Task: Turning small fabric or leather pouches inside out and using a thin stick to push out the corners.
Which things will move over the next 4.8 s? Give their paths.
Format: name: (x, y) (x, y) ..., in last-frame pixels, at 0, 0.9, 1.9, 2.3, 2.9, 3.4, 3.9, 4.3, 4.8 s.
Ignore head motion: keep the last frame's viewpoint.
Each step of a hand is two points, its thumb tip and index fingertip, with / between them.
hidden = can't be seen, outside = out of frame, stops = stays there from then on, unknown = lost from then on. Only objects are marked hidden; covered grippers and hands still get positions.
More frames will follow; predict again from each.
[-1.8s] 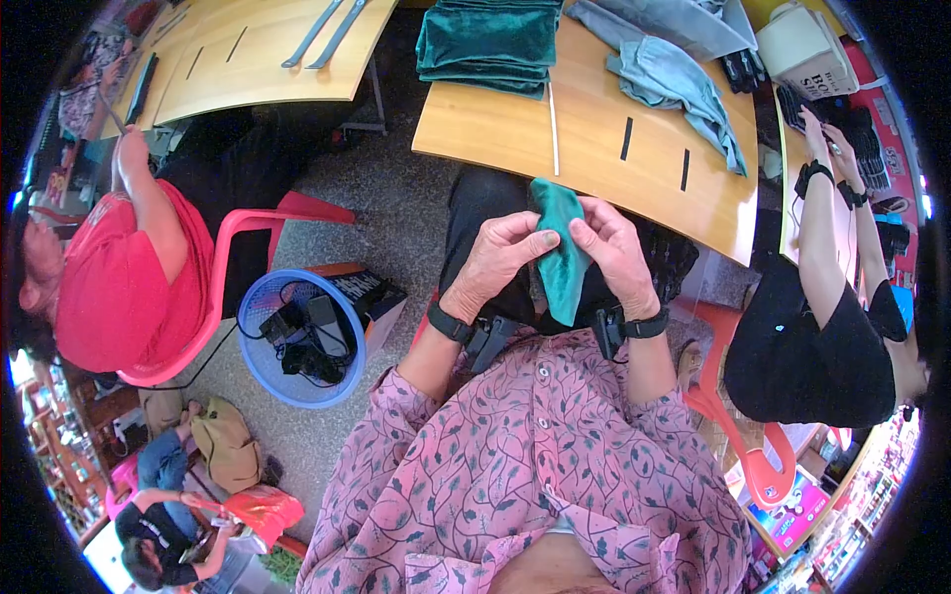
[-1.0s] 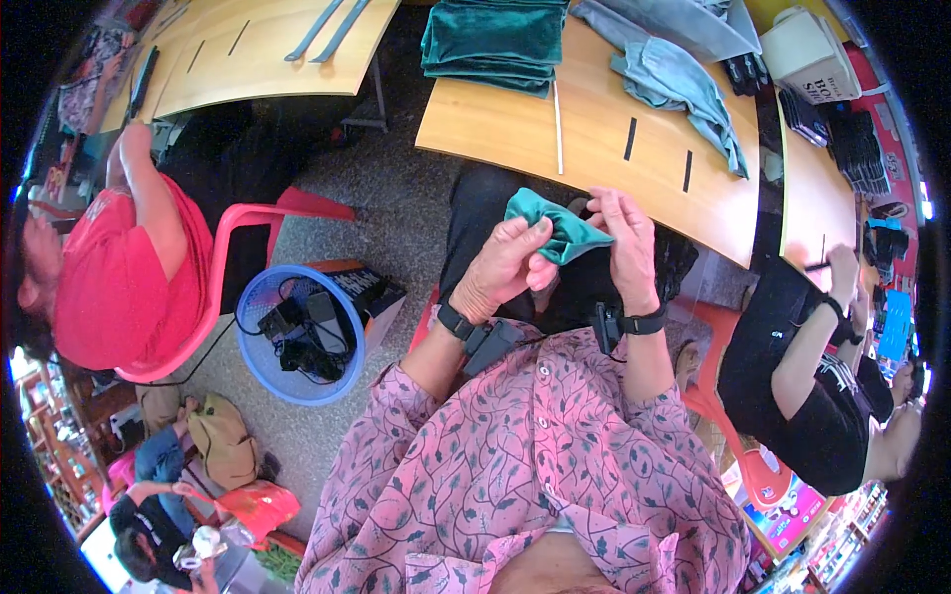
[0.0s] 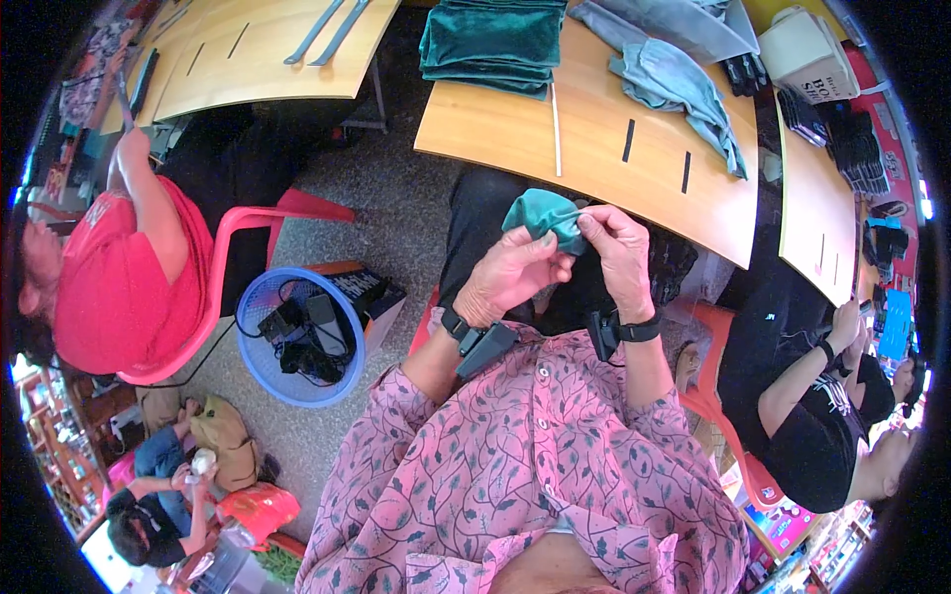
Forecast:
dark green velvet pouch: (544, 218) (556, 233) (543, 221) (518, 185) (528, 210) (537, 218) (535, 224) (516, 190) (522, 189)
left hand: (552, 232)/(567, 229) (559, 243)/(564, 257) (539, 236)/(541, 242) (505, 196)/(509, 213) (517, 211)/(527, 193) (538, 237)/(560, 252) (551, 270)/(547, 281) (523, 208)/(541, 219) (525, 210)/(540, 208)
right hand: (583, 219)/(579, 216) (578, 216)/(577, 214) (581, 222)/(585, 199) (570, 166)/(568, 152) (563, 181)/(561, 177) (542, 181)/(539, 183) (540, 190)/(537, 192) (562, 211)/(571, 210) (550, 228)/(562, 229)

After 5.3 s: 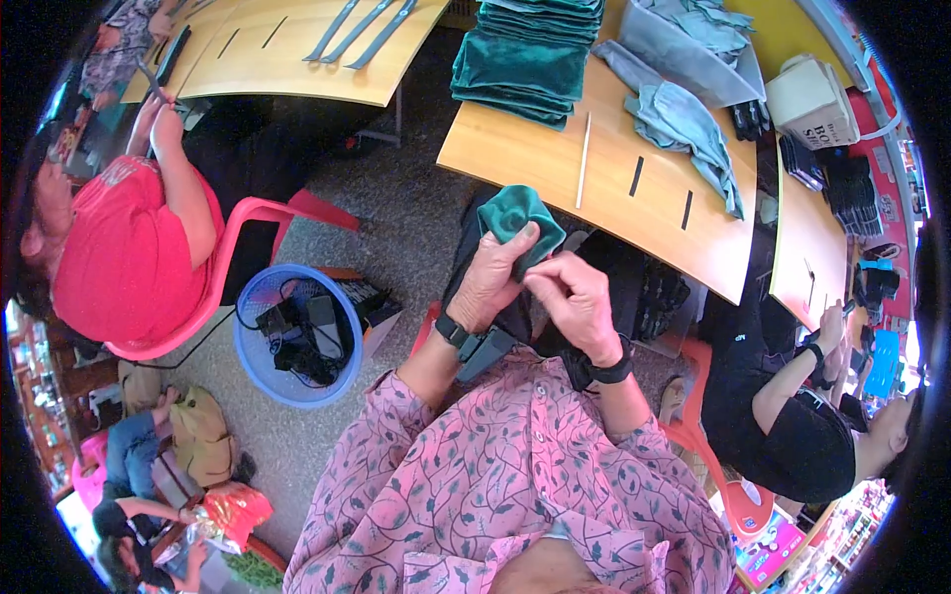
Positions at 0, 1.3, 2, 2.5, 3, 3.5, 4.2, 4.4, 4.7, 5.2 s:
dark green velvet pouch: (520, 223) (539, 257) (518, 225) (533, 244) (535, 245) (538, 261) stops
left hand: (532, 223)/(537, 219) (562, 295)/(561, 285) (517, 216)/(545, 212) (527, 224)/(550, 214) (525, 222)/(543, 229) (540, 231)/(553, 236) (546, 238)/(558, 247) (547, 242)/(559, 253) (559, 251)/(559, 248) (555, 247)/(556, 240)
right hand: (537, 276)/(541, 273) (555, 233)/(552, 243) (539, 287)/(547, 281) (542, 279)/(559, 266) (535, 281)/(550, 286) (568, 233)/(563, 234) (567, 214)/(577, 212) (566, 217)/(576, 216) (564, 220)/(573, 219) (572, 227)/(564, 242)

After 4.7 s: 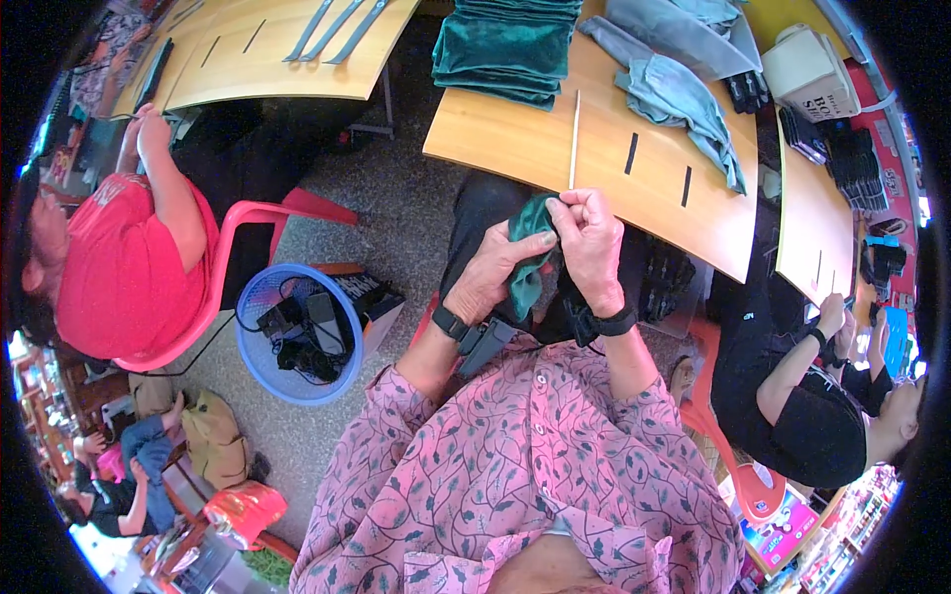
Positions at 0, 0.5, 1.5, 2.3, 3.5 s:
left hand: (553, 235)/(553, 232) (548, 231)/(549, 224) (541, 241)/(554, 241) (516, 212)/(535, 208) (529, 218)/(535, 207)
right hand: (557, 203)/(566, 202) (565, 210)/(559, 226) (577, 211)/(565, 228) (546, 252)/(555, 259) (548, 265)/(560, 261)

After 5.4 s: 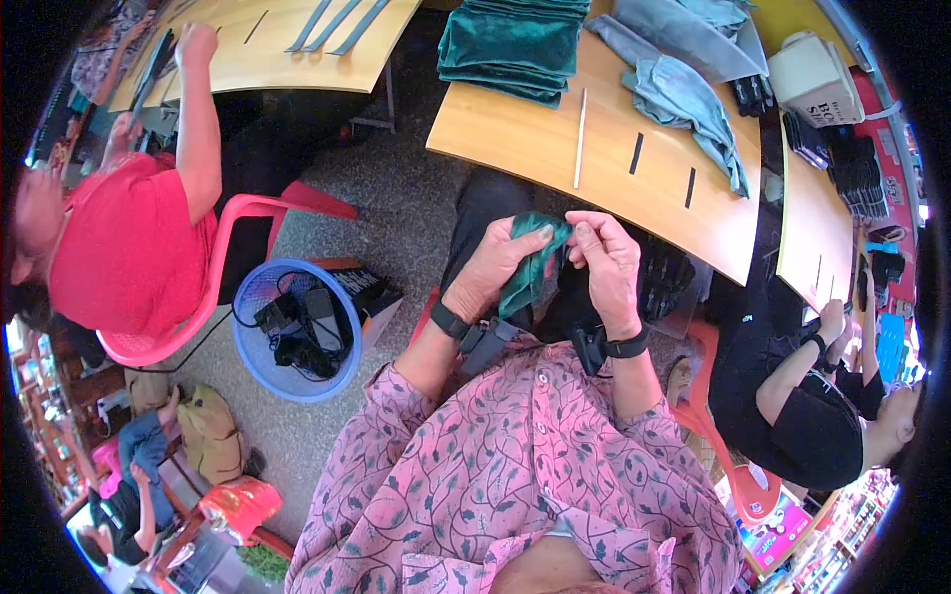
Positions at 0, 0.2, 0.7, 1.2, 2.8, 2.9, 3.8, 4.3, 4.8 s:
dark green velvet pouch: (532, 258) (530, 259) (538, 265) (542, 273) (547, 249) (547, 247) (580, 252) (582, 222) (550, 224)
left hand: (550, 231)/(558, 239) (544, 225)/(554, 241) (556, 248)/(562, 257) (564, 263)/(572, 264) (557, 238)/(567, 225) (557, 239)/(567, 226) (552, 252)/(557, 245) (528, 221)/(531, 211) (494, 189)/(497, 178)
right hand: (580, 225)/(570, 217) (575, 223)/(564, 215) (567, 222)/(555, 222) (564, 230)/(559, 221) (573, 226)/(566, 228) (574, 226)/(567, 229) (613, 213)/(606, 219) (649, 203)/(639, 203) (616, 207)/(613, 211)

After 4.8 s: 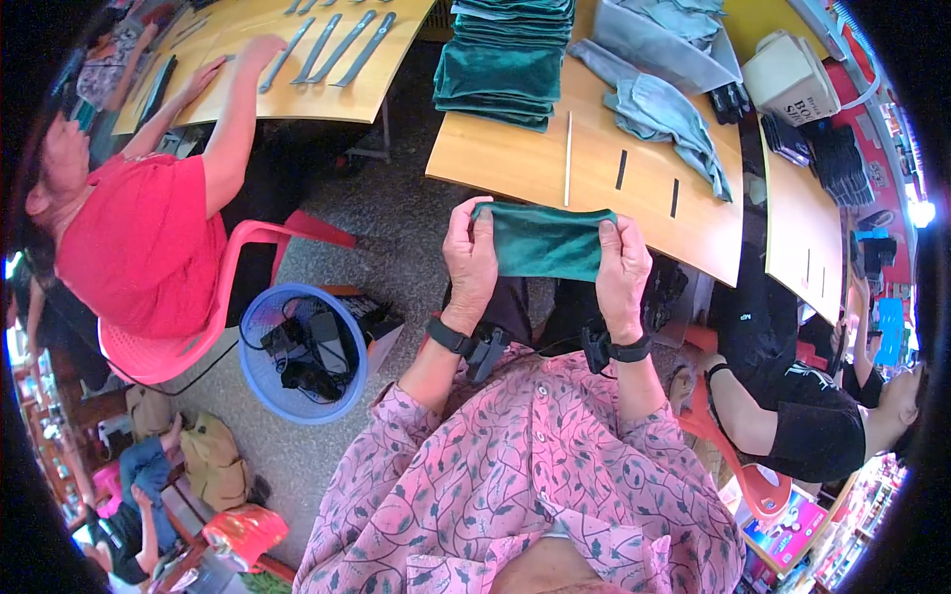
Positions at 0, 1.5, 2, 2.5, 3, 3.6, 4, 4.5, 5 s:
dark green velvet pouch: (544, 242) (545, 164) (502, 66) stops
pale blue inside-out pouch: (660, 107) (660, 107) (660, 107) (660, 107) (660, 107) (660, 107) (661, 112) (659, 117) (658, 170)
left hand: (490, 212)/(492, 201) (485, 211)/(492, 219) (497, 216)/(498, 221) (496, 218)/(497, 222) (496, 216)/(497, 220) (494, 218)/(496, 221) (496, 219)/(496, 222) (494, 219)/(494, 224) (528, 234)/(533, 224)
right hand: (605, 221)/(602, 226) (576, 118)/(573, 138) (555, 36)/(550, 53) (570, 38)/(562, 52) (549, 59)/(555, 43) (493, 104)/(496, 74) (642, 118)/(656, 102) (665, 122)/(667, 121) (698, 154)/(692, 154)

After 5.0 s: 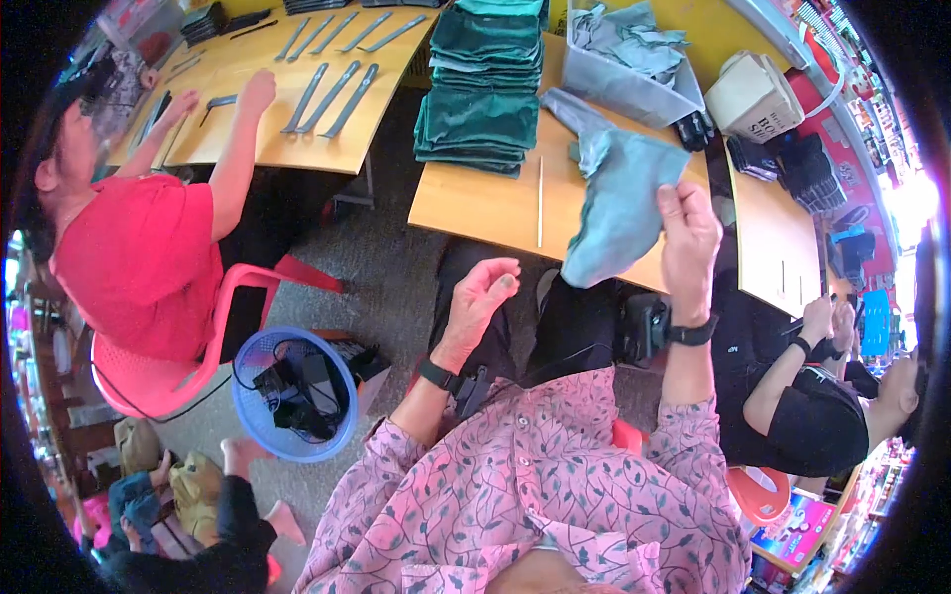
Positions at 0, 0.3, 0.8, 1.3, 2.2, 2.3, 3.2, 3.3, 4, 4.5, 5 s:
pale blue inside-out pouch: (621, 205) (539, 274) (541, 285) (533, 289) (525, 280) (524, 280) (527, 282) (528, 282) (518, 292) (522, 281) (525, 292)
left hand: (506, 274)/(511, 264) (513, 276)/(517, 265) (513, 283)/(523, 276) (520, 292)/(527, 280) (525, 293)/(530, 283) (524, 292)/(528, 283) (530, 293)/(530, 290) (530, 293)/(530, 291) (535, 301)/(526, 300) (514, 302)/(509, 294) (519, 294)/(517, 287)
right hand: (660, 186)/(654, 186) (572, 243)/(567, 248) (579, 254)/(573, 257) (563, 264)/(564, 254) (540, 303)/(546, 304) (541, 302)/(545, 305) (543, 295)/(543, 295) (544, 294)/(544, 297) (543, 296)/(540, 304) (531, 305)/(534, 310) (526, 300)/(533, 305)

